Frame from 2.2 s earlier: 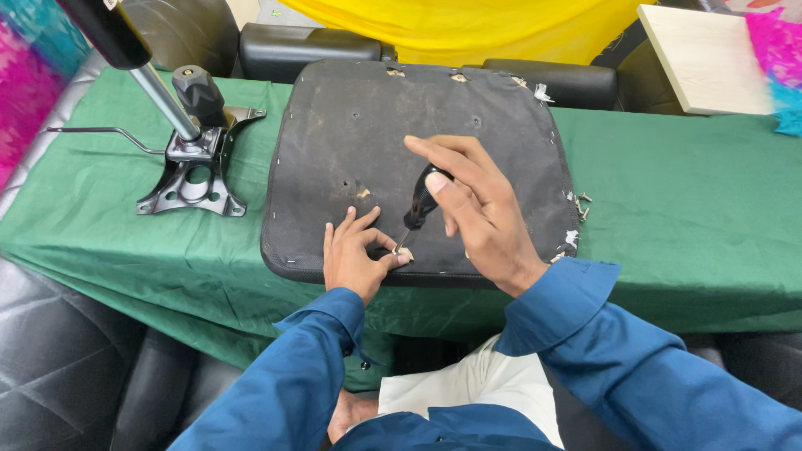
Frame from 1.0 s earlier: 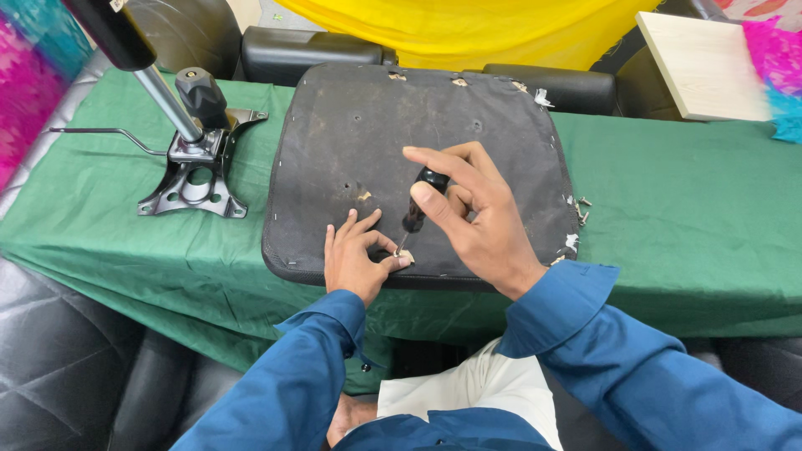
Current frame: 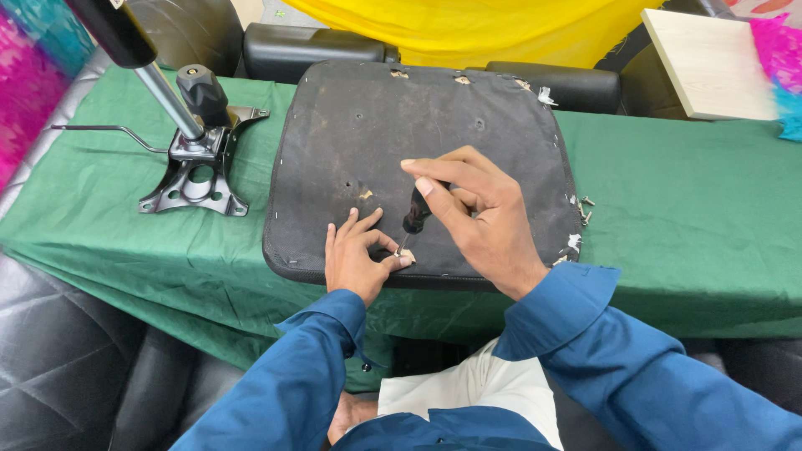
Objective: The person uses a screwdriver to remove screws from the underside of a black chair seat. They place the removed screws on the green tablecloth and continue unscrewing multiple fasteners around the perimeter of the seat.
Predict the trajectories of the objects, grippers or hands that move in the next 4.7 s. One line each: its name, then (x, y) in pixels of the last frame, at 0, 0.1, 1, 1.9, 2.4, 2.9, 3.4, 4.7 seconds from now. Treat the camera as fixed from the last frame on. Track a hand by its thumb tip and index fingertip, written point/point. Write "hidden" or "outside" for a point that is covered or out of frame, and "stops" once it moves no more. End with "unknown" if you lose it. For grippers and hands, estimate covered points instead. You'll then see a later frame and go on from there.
left hand: (408, 262)/(394, 256) (409, 262)/(395, 256) (412, 260)/(396, 258) (410, 260)/(395, 254) (410, 263)/(392, 233) (411, 262)/(387, 220) stops
right hand: (424, 187)/(408, 163) (421, 194)/(413, 170) (447, 189)/(421, 152) (423, 196)/(411, 164) (420, 194)/(416, 160) (417, 195)/(412, 161) (419, 201)/(409, 171) (430, 193)/(418, 161)

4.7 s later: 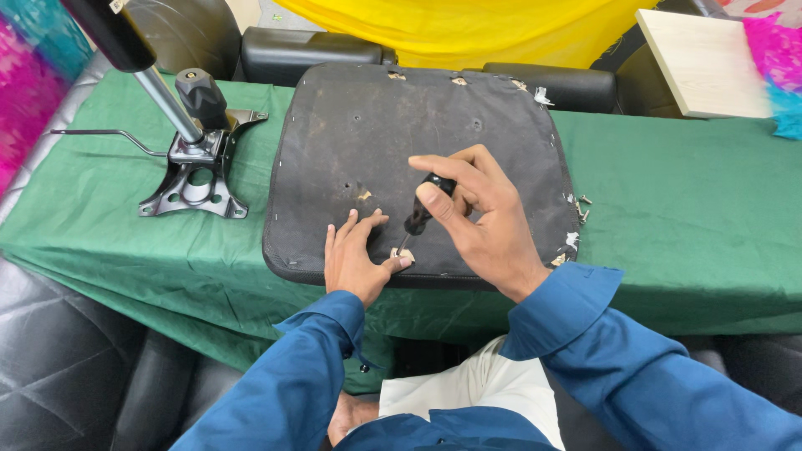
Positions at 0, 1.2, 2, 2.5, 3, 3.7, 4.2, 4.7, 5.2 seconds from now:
right hand: (426, 193)/(414, 161) (440, 197)/(420, 165) (432, 204)/(419, 170) (434, 199)/(418, 160) (446, 196)/(425, 152) (433, 194)/(422, 161) (435, 195)/(420, 149) (445, 193)/(425, 152) (451, 186)/(427, 155)

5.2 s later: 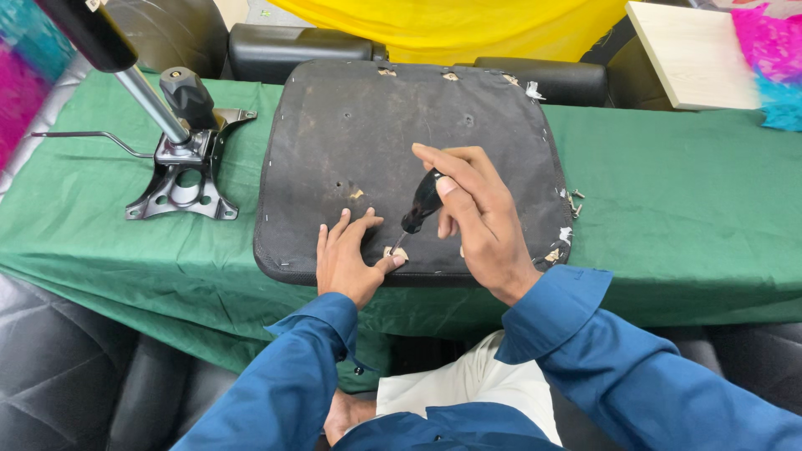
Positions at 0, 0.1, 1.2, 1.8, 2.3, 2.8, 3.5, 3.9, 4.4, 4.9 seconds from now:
right hand: (442, 184)/(417, 152) (441, 188)/(416, 150) (450, 181)/(435, 137) (446, 181)/(428, 137) (440, 181)/(418, 149) (418, 196)/(406, 164) (433, 190)/(420, 147) (434, 196)/(409, 163) (428, 195)/(409, 156) (433, 199)/(416, 152)

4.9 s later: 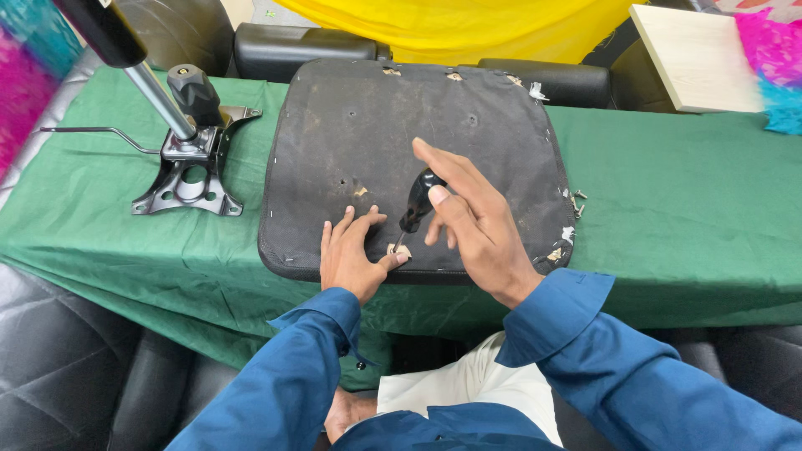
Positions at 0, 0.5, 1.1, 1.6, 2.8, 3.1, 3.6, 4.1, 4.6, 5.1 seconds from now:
right hand: (437, 197)/(422, 150) (422, 197)/(413, 165) (424, 192)/(414, 165) (418, 191)/(411, 165) (438, 196)/(417, 164) (422, 201)/(416, 175) (421, 199)/(412, 169) (422, 198)/(413, 169) (424, 197)/(416, 173) (418, 202)/(409, 176)

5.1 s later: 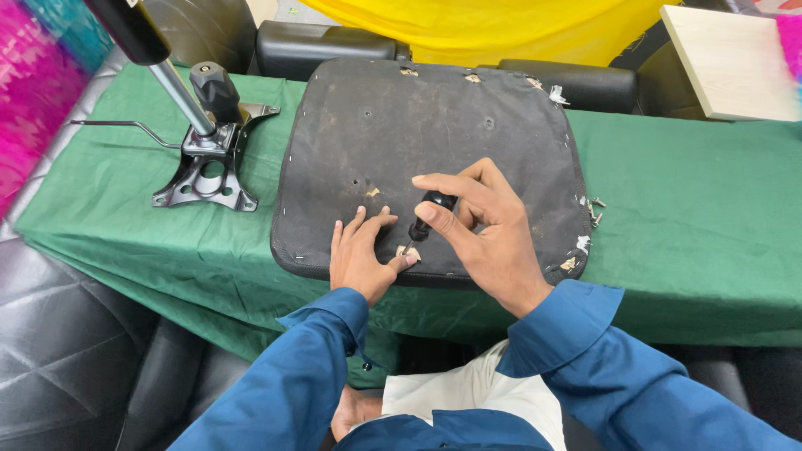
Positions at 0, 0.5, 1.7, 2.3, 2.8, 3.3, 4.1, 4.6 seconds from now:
black-handled screwdriver: (422, 225) (422, 224) (418, 220) (422, 217) (417, 221) (422, 219) (623, 169) (647, 231)
right hand: (428, 204)/(419, 177) (425, 203)/(419, 175) (426, 197)/(420, 166) (426, 194)/(417, 165) (419, 205)/(411, 180) (423, 205)/(417, 170) (659, 197)/(641, 198) (656, 255)/(637, 265)

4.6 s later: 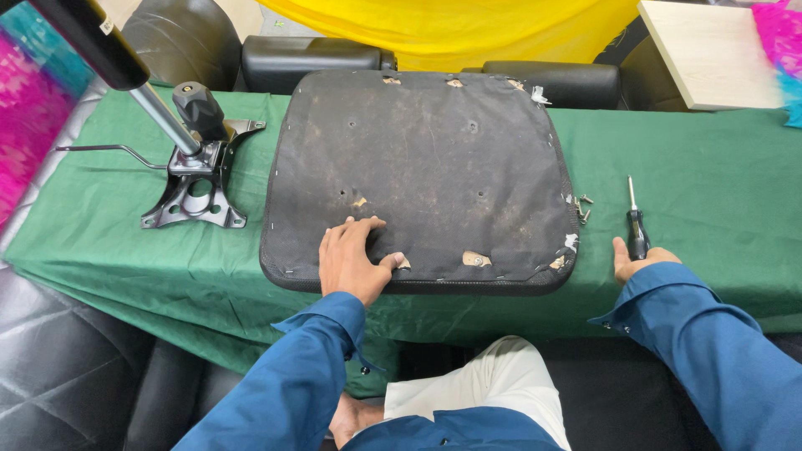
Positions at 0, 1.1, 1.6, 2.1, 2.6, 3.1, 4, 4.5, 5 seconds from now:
black chair seat: (417, 177) (417, 177) (416, 169) (418, 169) (420, 174) (438, 181) (466, 160) (465, 135) (450, 142)
left hand: (399, 258)/(380, 226) (347, 224)/(318, 199) (327, 205)/(265, 186) (318, 194)/(272, 202) (305, 182)/(266, 185) (312, 170)/(276, 162) (348, 166)/(323, 192) (365, 160)/(356, 157) (309, 142)/(319, 147)
right hand: (646, 246)/(629, 257) (642, 205)/(645, 212) (558, 192)/(574, 193) (562, 179)/(570, 192) (576, 177)/(561, 196) (588, 205)/(572, 207) (595, 200)/(581, 189) (671, 197)/(570, 195) (627, 157)/(581, 183)

